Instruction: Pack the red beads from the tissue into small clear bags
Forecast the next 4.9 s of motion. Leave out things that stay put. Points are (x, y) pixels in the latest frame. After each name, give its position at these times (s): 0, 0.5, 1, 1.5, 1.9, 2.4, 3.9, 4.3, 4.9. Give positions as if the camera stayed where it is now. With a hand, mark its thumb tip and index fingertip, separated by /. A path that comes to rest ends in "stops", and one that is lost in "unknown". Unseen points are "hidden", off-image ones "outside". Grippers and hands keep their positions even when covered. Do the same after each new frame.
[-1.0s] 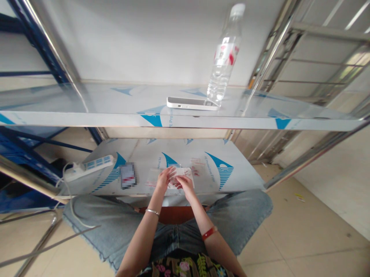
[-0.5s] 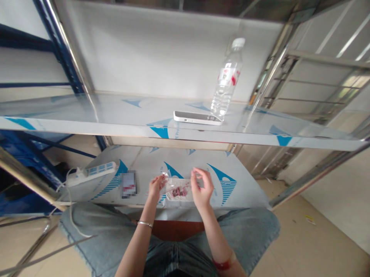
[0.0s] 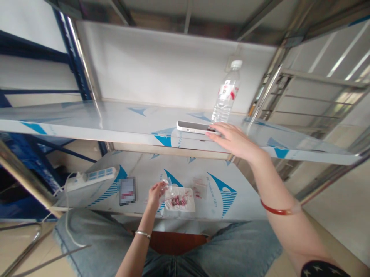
white smartphone: (199, 128) (198, 128) (265, 180) (274, 192) (281, 189) (253, 188) (232, 199) stops
small clear zip bag: (166, 185) (165, 186) (162, 181) (161, 183) (162, 183) (162, 182) (175, 207) (180, 206) (174, 204)
left hand: (163, 182)/(164, 183) (163, 182)/(164, 182) (160, 181)/(161, 181) (158, 181)/(159, 181) (158, 181)/(159, 181) (159, 181)/(159, 181) (179, 200)/(177, 204) (180, 204)/(174, 209) (176, 196)/(172, 202)
right hand: (208, 135)/(207, 128) (208, 126)/(206, 122) (254, 188)/(264, 169) (260, 201)/(298, 187) (262, 198)/(310, 193) (243, 195)/(269, 192) (180, 199)/(178, 202) (190, 198)/(187, 200) (178, 201)/(179, 206)

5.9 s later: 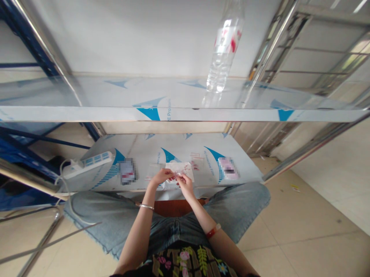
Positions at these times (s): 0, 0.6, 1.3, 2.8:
small clear zip bag: (175, 178) (175, 178) (175, 179) (155, 180)
left hand: (176, 176)/(174, 178) (177, 174)/(176, 178) (178, 174)/(178, 179) (151, 178)/(149, 178)

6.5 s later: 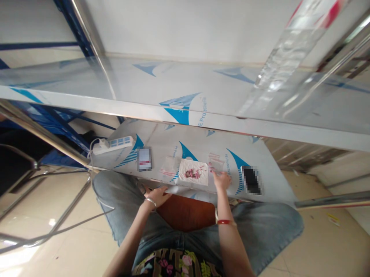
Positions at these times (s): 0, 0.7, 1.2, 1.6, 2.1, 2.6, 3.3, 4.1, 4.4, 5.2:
small clear zip bag: (216, 163) (215, 169) (188, 162) (192, 165) (193, 170) (192, 169) (190, 170) (188, 169) stops
left hand: (170, 194)/(169, 192) (190, 162)/(191, 164) (186, 159)/(185, 160) (187, 163)/(191, 162) (195, 168)/(194, 168) (190, 166)/(194, 166) (188, 167)/(190, 170) (187, 164)/(190, 165) (185, 164)/(187, 165) (185, 167)/(188, 168)
right hand: (214, 171)/(220, 173) (214, 171)/(216, 174) (189, 166)/(192, 166) (197, 159)/(192, 164) (194, 163)/(193, 167) (194, 164)/(193, 166) (192, 166)/(191, 170) (190, 163)/(187, 166) (188, 162)/(184, 166) (190, 166)/(186, 169)

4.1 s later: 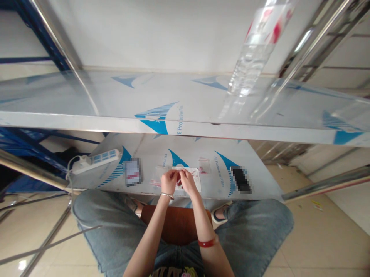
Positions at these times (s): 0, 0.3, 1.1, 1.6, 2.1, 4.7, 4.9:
small clear zip bag: (179, 178) (176, 177) (177, 178) (177, 178) (173, 177) (183, 175) (192, 174)
left hand: (177, 173)/(180, 173) (175, 173)/(178, 174) (176, 175)/(179, 176) (176, 176)/(179, 176) (170, 175)/(171, 172) unknown
right hand: (180, 171)/(177, 175) (178, 170)/(174, 175) (180, 175)/(177, 178) (181, 175)/(178, 178) (176, 175)/(175, 180) (178, 172)/(195, 168) (185, 170)/(201, 168)

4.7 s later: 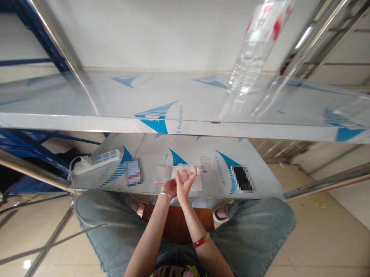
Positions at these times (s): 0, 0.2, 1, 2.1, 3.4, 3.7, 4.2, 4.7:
small clear zip bag: (184, 175) (193, 173) (202, 172) (203, 171) (201, 174) (194, 172) (172, 175) (167, 173)
right hand: (179, 171)/(196, 167) (186, 170)/(202, 167) (197, 169)/(210, 169) (197, 168)/(209, 170) (198, 170)/(202, 168) (195, 170)/(194, 168) (174, 176)/(172, 177) (175, 178)/(175, 182)

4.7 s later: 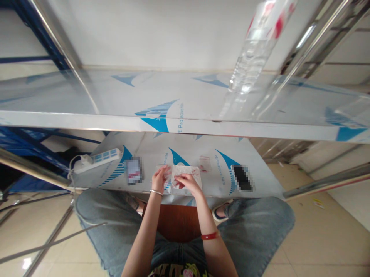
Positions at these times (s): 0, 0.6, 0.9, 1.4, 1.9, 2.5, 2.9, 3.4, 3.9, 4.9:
small clear zip bag: (167, 172) (175, 170) (177, 168) (177, 171) (176, 170) (176, 171) (175, 171) (174, 170) (167, 172) (160, 178)
left hand: (167, 167)/(168, 167) (175, 167)/(174, 177) (177, 170)/(173, 180) (177, 169)/(176, 177) (176, 170)/(174, 177) (178, 170)/(175, 176) (178, 170)/(176, 176) (175, 172)/(172, 174) (169, 170)/(169, 172) (154, 177)/(154, 180)
right hand: (175, 177)/(175, 181) (180, 170)/(183, 180) (181, 169)/(185, 179) (178, 171)/(180, 180) (178, 171)/(180, 176) (178, 171)/(178, 175) (178, 171)/(178, 174) (176, 173)/(181, 180) (203, 167)/(204, 175) (241, 170)/(261, 171)

